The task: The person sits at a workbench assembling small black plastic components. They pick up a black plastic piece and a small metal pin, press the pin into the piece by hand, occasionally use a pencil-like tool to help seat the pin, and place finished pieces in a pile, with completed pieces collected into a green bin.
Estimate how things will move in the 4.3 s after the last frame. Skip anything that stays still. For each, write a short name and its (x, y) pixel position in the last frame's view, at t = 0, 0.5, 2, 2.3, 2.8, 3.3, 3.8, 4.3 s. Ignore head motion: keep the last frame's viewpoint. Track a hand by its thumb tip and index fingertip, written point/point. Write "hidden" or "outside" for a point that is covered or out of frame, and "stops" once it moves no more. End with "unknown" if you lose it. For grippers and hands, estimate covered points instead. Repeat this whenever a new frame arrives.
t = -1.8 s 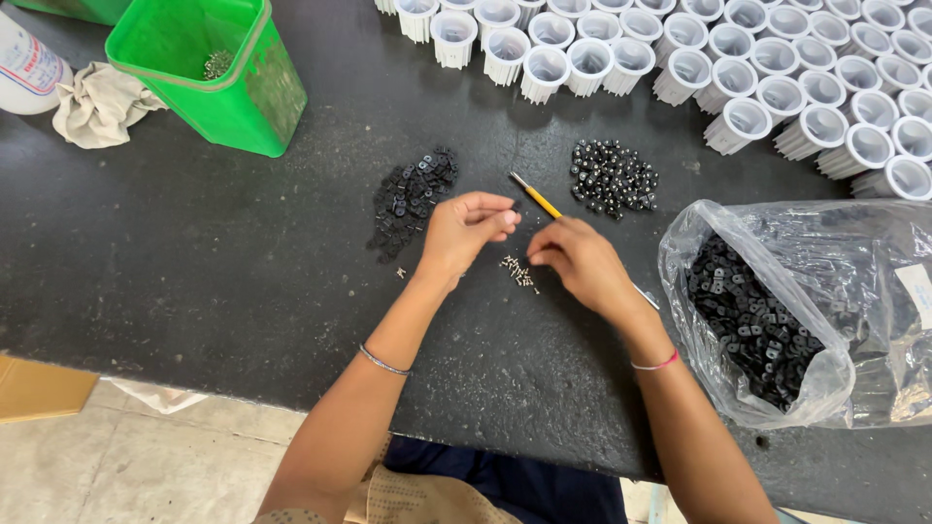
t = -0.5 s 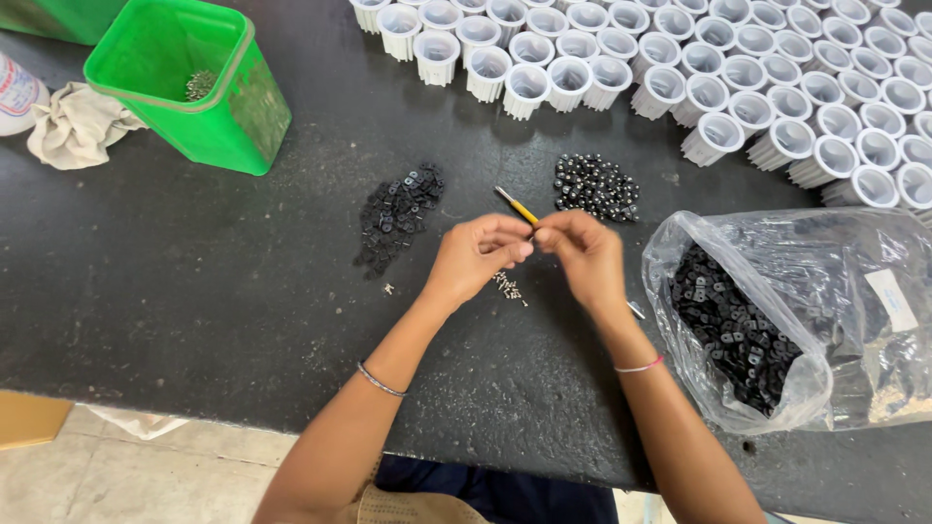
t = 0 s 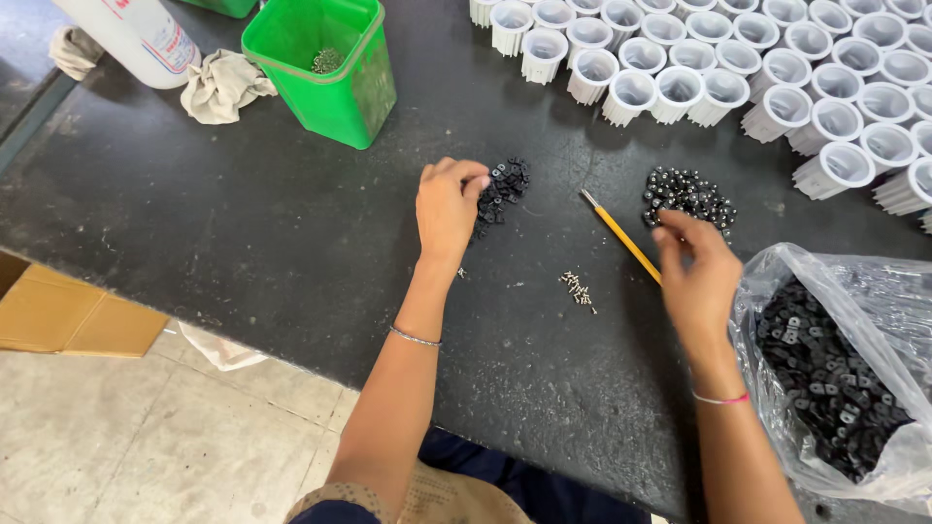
small black plastic piece: hidden hidden (585, 240) (591, 243) (597, 247) (602, 238) (573, 216) (593, 237)
left hand: (483, 177)/(482, 168) (494, 190)/(490, 182) (576, 245)/(580, 234) (581, 247)/(582, 238) (585, 257)/(588, 248) (590, 244)/(594, 234) (566, 218)/(569, 211) (583, 244)/(584, 236)
right hand: (662, 232)/(667, 215) (601, 273)/(600, 260) (607, 252)/(606, 239) (602, 252)/(604, 243) (605, 255)/(611, 240) (605, 250)/(603, 233) (577, 273)/(578, 265) (612, 247)/(612, 234)

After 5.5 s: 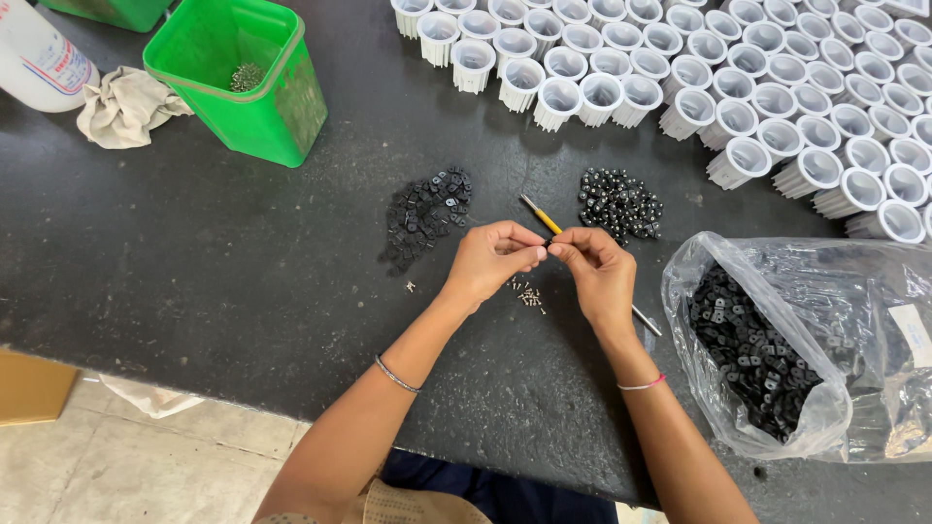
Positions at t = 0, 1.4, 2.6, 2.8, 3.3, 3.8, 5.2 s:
small black plastic piece: hidden hidden (496, 211) (499, 218) (527, 235) (540, 245) (506, 207)
left hand: (541, 252)/(540, 246) (449, 199)/(449, 189) (489, 216)/(492, 201) (490, 221)/(496, 208) (519, 239)/(521, 233) (532, 252)/(533, 243) (505, 211)/(506, 207)
right hand: (556, 246)/(560, 239) (592, 228)/(593, 217) (529, 284)/(509, 277) (519, 289)/(509, 283) (557, 245)/(554, 235) (549, 251)/(551, 244) (511, 294)/(513, 284)

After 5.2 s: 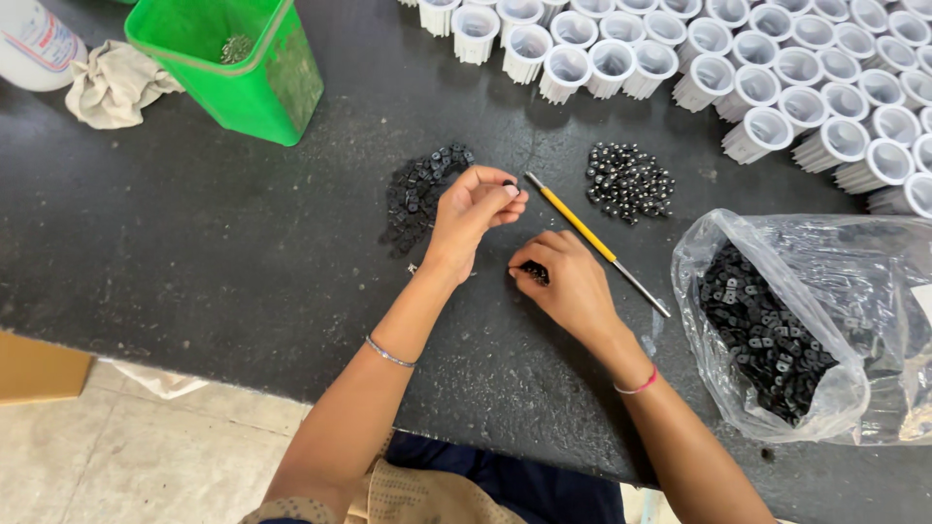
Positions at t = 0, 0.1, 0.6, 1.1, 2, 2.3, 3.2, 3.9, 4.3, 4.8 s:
small black plastic piece: (511, 185) (516, 182) (518, 182) (518, 192) (552, 223) (553, 225) hidden hidden hidden hidden
small black plastic piece: hidden hidden hidden hidden hidden hidden hidden hidden (494, 189) (521, 217)
left hand: (510, 189)/(511, 184) (514, 191)/(518, 184) (511, 191)/(518, 179) (513, 199)/(519, 189) (543, 230)/(542, 225) (546, 234)/(546, 229) (421, 148)/(419, 142) (439, 169)/(435, 164) (491, 194)/(485, 185) (517, 222)/(520, 207)
right hand: (516, 275)/(519, 264) (523, 262)/(526, 251) (517, 273)/(521, 258) (519, 261)/(525, 252) (561, 226)/(564, 218) (560, 228)/(561, 217) (652, 185)/(659, 171) (565, 234)/(563, 221) (546, 284)/(539, 266) (549, 246)/(549, 238)

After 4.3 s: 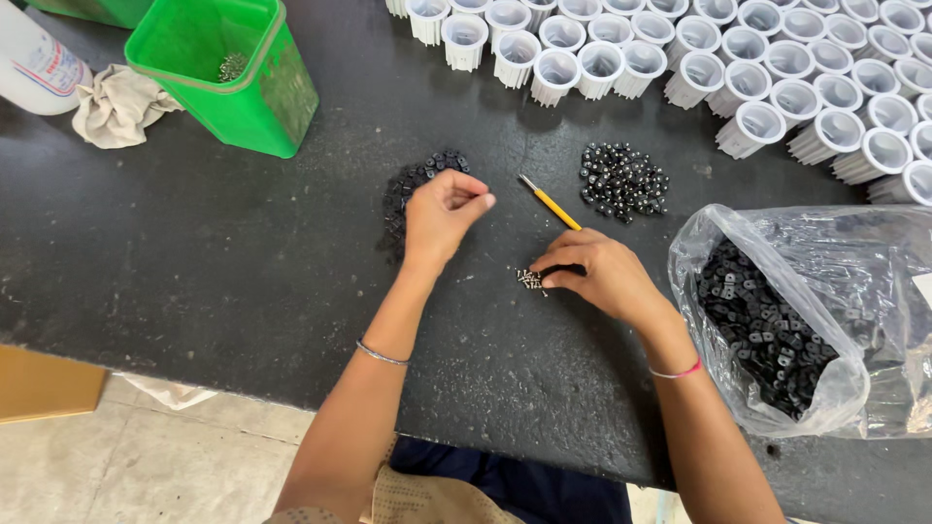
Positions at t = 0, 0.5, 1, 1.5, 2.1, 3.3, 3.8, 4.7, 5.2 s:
small black plastic piece: (491, 192) (520, 219) (544, 227) (548, 232) (553, 233) (513, 202) (518, 204) (534, 221) (548, 228)
left hand: (489, 198)/(482, 189) (515, 224)/(518, 209) (535, 235)/(534, 227) (540, 240)/(540, 232) (546, 238)/(549, 228) (513, 207)/(513, 200) (514, 209)/(519, 201) (527, 226)/(526, 219) (541, 236)/(540, 230)
right hand: (546, 285)/(538, 268) (547, 247)/(547, 239) (558, 232)/(557, 227) (557, 234)/(558, 223) (561, 230)/(558, 219) (552, 238)/(546, 230) (568, 245)/(563, 233) (570, 224)/(567, 215) (556, 234)/(560, 225)

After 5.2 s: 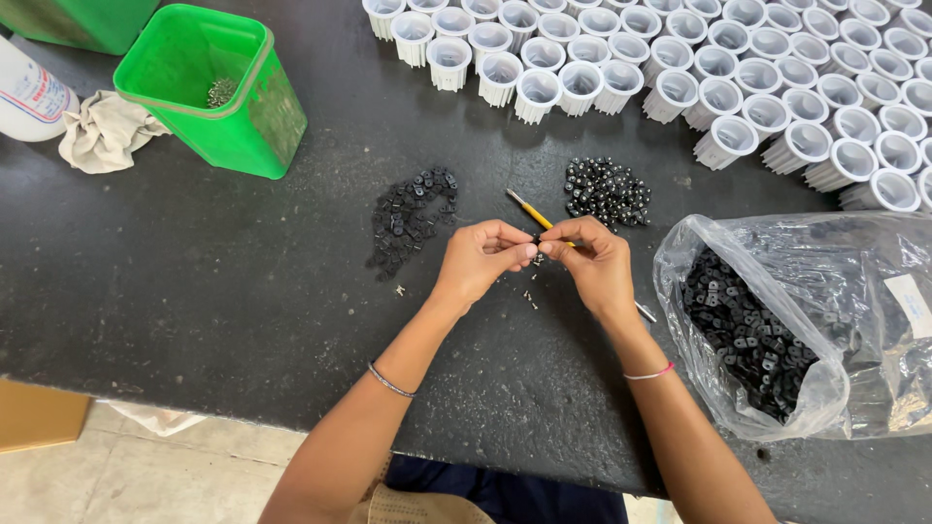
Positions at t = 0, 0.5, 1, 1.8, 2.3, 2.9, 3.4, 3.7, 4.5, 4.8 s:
small black plastic piece: hidden hidden hidden hidden (488, 217) (525, 237) (528, 237) (530, 240) stops
left hand: (530, 249)/(528, 242) (533, 255)/(534, 251) (524, 242)/(524, 225) (438, 229)/(434, 221) (485, 225)/(480, 213) (516, 244)/(513, 234) (520, 244)/(519, 236) (523, 246)/(521, 240) stops
right hand: (545, 246)/(548, 237) (548, 250)/(544, 239) (563, 234)/(564, 226) (559, 248)/(557, 236) (545, 255)/(541, 248) (542, 245)/(542, 236) (544, 243)/(543, 232) (540, 245)/(540, 236) (539, 250)/(543, 245) (533, 248)/(535, 241)

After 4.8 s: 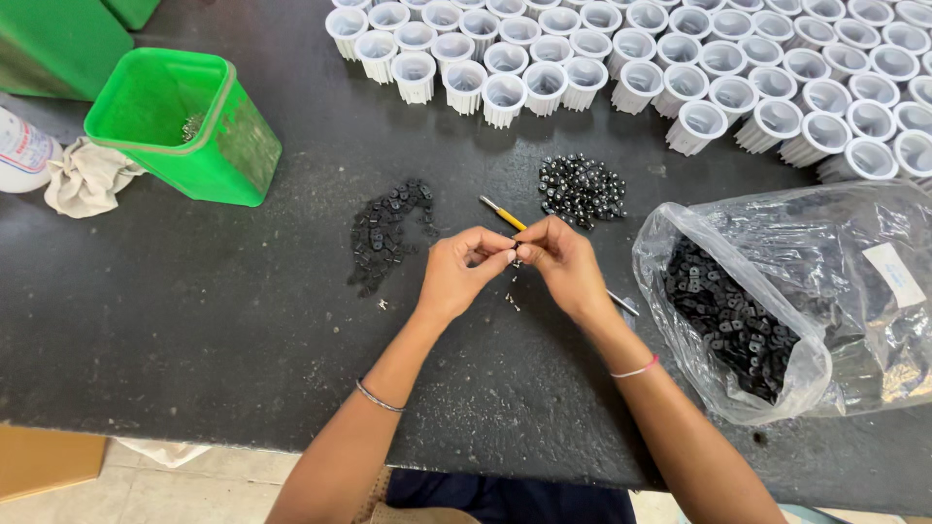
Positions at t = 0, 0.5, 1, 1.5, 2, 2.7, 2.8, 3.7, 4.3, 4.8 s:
small black plastic piece: (515, 246) (538, 247) (504, 218) (483, 217) (512, 237) (524, 244) (523, 246) hidden hidden hidden
left hand: (508, 253)/(509, 247) (532, 253)/(533, 245) (497, 231)/(497, 220) (483, 225)/(490, 213) (503, 243)/(504, 236) (517, 253)/(517, 246) (517, 255)/(518, 247) (419, 195)/(418, 186) (447, 208)/(443, 177) (411, 205)/(410, 199)
right hand: (520, 249)/(521, 242) (544, 243)/(548, 239) (544, 239)/(537, 229) (529, 263)/(527, 256) (541, 234)/(534, 224) (530, 247)/(532, 238) (530, 248)/(533, 237) (602, 203)/(611, 177) (529, 235)/(521, 225) (541, 233)/(533, 223)

